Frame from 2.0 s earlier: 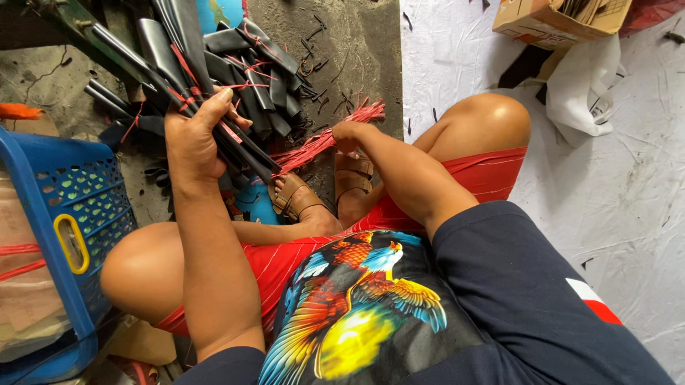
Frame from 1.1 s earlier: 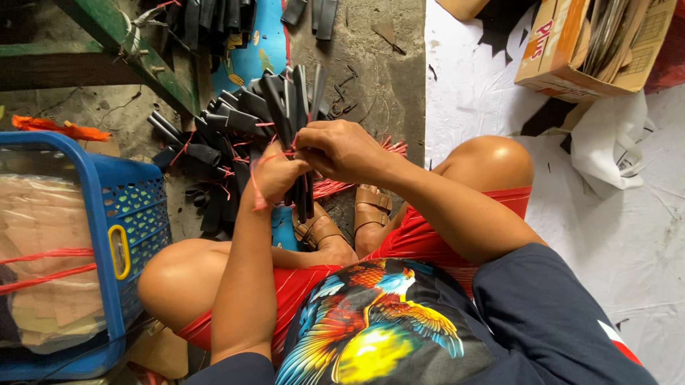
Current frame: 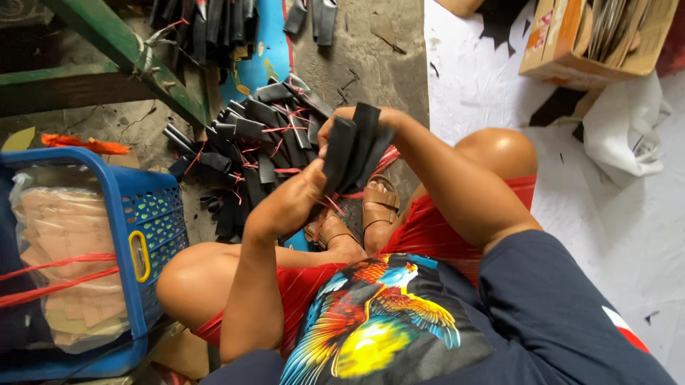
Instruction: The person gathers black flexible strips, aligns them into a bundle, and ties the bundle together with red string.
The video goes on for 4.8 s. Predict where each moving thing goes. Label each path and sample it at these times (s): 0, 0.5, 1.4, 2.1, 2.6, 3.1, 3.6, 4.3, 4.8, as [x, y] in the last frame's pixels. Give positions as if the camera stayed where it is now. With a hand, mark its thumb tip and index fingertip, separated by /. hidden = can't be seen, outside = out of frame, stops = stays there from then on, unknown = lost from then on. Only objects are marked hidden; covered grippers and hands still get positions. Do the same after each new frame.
bundle of black strips: [349, 152] [363, 166] [477, 149] [492, 155] [467, 155] [461, 159] [460, 157] [442, 155] [446, 156]
red string: [330, 198] [352, 165] [453, 157] [472, 171] [457, 154] [458, 162] [458, 154] [442, 156] [445, 158]
left hand: [322, 180]/[335, 159] [371, 191]/[347, 177] [443, 176]/[407, 158] [463, 169]/[451, 162] [440, 148]/[433, 147] [439, 149]/[432, 157] [453, 156]/[454, 160] [416, 139]/[403, 139] [409, 133]/[394, 138]
right hand: [320, 155]/[324, 157] [341, 137]/[363, 137] [473, 173]/[473, 167] [493, 169]/[495, 172] [475, 189]/[481, 187] [482, 161]/[476, 151] [459, 153]/[457, 152] [489, 179]/[483, 185] [490, 202]/[494, 204]

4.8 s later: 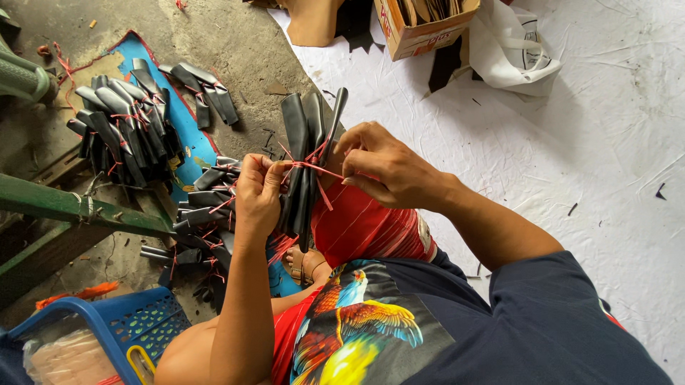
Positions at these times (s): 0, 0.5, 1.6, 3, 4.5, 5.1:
bundle of black strips: [305, 164] [311, 173] [333, 181] [326, 175] [331, 175] [330, 179]
red string: [305, 165] [310, 179] [329, 185] [327, 179] [331, 176] [333, 180]
left hand: [278, 161]/[274, 170] [288, 168]/[277, 170] [319, 183]/[328, 183] [322, 176]/[320, 185] [327, 183]/[332, 189] [309, 195]/[311, 198]
right hand: [342, 179]/[347, 179] [356, 193]/[355, 195] [313, 155]/[316, 163] [332, 181]/[333, 185] [336, 189]/[333, 183] [348, 159]/[347, 167]

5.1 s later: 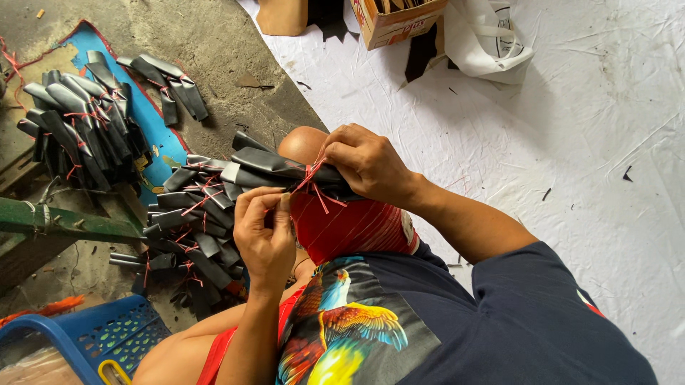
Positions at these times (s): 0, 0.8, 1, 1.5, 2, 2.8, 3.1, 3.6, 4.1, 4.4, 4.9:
bundle of black strips: [305, 178] [287, 202] [284, 210] [414, 98] [457, 103] [458, 110] stops
red string: [308, 179] [313, 205] [324, 217] [409, 93] [424, 102] [445, 114] stops
bundle of black strips: hidden hidden hidden hidden hidden hidden hidden hidden hidden [192, 165] [36, 259]
folded black strips tied with red string: [182, 86] [182, 86] [182, 86] [182, 86] [182, 86] [182, 86] [182, 86] [190, 107] [199, 100] stops
left hand: [284, 194]/[286, 198] [268, 178]/[278, 169] [291, 216]/[282, 179] [216, 202]/[212, 193] [230, 217]/[219, 218] [229, 207]/[219, 210] [217, 198]/[214, 201] [215, 184]/[214, 188] [233, 192]/[229, 196] [208, 183]/[200, 190] [67, 234]/[72, 230]
right hand: [323, 155]/[322, 164] [319, 230]/[309, 181] [324, 240]/[314, 195] [397, 117]/[413, 96] [407, 114]/[438, 93] [215, 155]/[223, 148] [180, 118]/[192, 113] [177, 109]/[178, 106] [230, 176]/[227, 168] [214, 166]/[214, 163] [191, 225]/[191, 221]

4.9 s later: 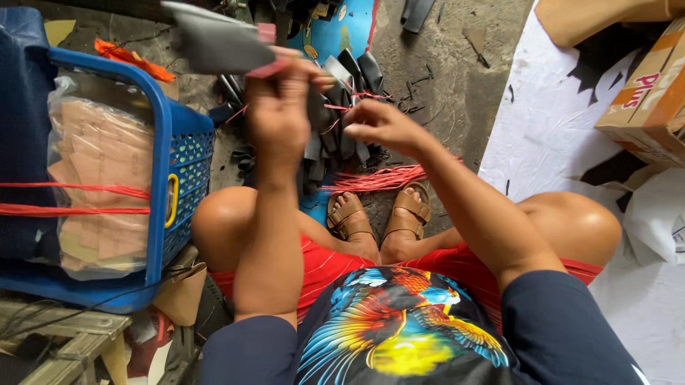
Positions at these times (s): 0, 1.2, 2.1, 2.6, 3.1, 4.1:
bundle of black strips: [252, 59] [210, 63] [266, 26] [282, 47] [345, 103] [362, 103]
folded black strips tied with red string: [417, 11] [425, 18] outside outside [356, 92] hidden
left hand: [300, 64]/[301, 62] [224, 42]/[231, 55] [290, 24]/[289, 32] [307, 47]/[296, 35] [332, 109]/[349, 101] [398, 117]/[395, 101]
right hand: [347, 131]/[345, 124] [436, 12]/[437, 3] outside/[428, 0] outside [371, 127]/[376, 96] [369, 143]/[392, 98]

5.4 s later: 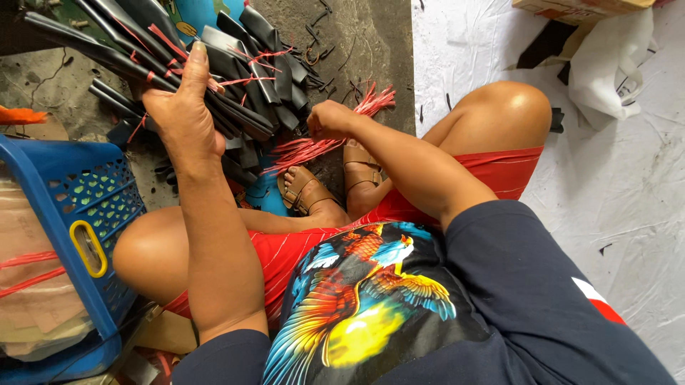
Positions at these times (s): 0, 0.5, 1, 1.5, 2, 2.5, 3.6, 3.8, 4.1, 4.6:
bundle of black strips: [171, 80] [230, 74] [277, 74] [266, 71] [249, 72] [352, 133] [269, 76] [307, 83] [494, 128] [543, 141]
red string: [316, 142] [290, 21] [251, 91] [254, 71] [255, 73] [319, 135] [268, 78] [309, 87] [473, 143] [522, 162]
left hand: [201, 47]/[203, 59] [267, 80]/[257, 76] [301, 111]/[301, 74] [226, 63]/[255, 67] [220, 58]/[232, 63] [322, 141]/[318, 146] [232, 59]/[246, 76] [283, 60]/[298, 83] [460, 104]/[448, 117] [517, 168]/[500, 158]
right hand: [316, 139]/[314, 138] [302, 48]/[303, 47] [278, 81]/[288, 83] [286, 73]/[292, 84] [295, 81]/[294, 95] [310, 96]/[313, 103] [302, 76]/[304, 79] [355, 87]/[357, 95] [516, 189]/[515, 188] [541, 158]/[536, 153]

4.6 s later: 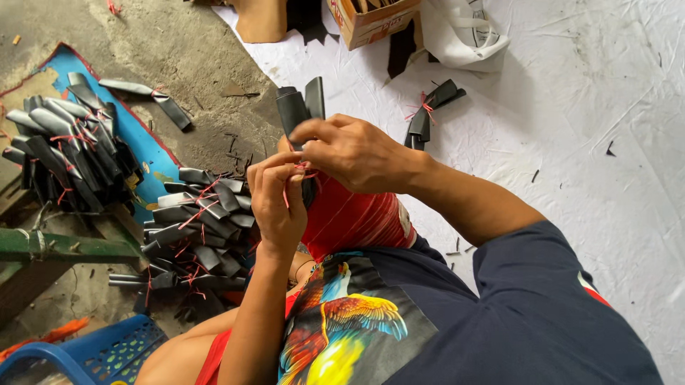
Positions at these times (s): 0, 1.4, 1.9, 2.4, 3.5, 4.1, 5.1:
bundle of black strips: [305, 150] [299, 160] [299, 166] [308, 163] [324, 174] [332, 159] [323, 159]
left hand: [300, 175]/[301, 173] [289, 170]/[293, 174] [269, 169]/[263, 175] [280, 143]/[270, 145] [297, 164]/[286, 177] [308, 181]/[314, 183] [312, 168]/[311, 167]
right hand: [303, 162]/[310, 158] [295, 165]/[293, 160] [338, 163]/[341, 171] [334, 197]/[338, 201] [329, 220]/[310, 215] [317, 161]/[316, 172] [323, 170]/[323, 170]

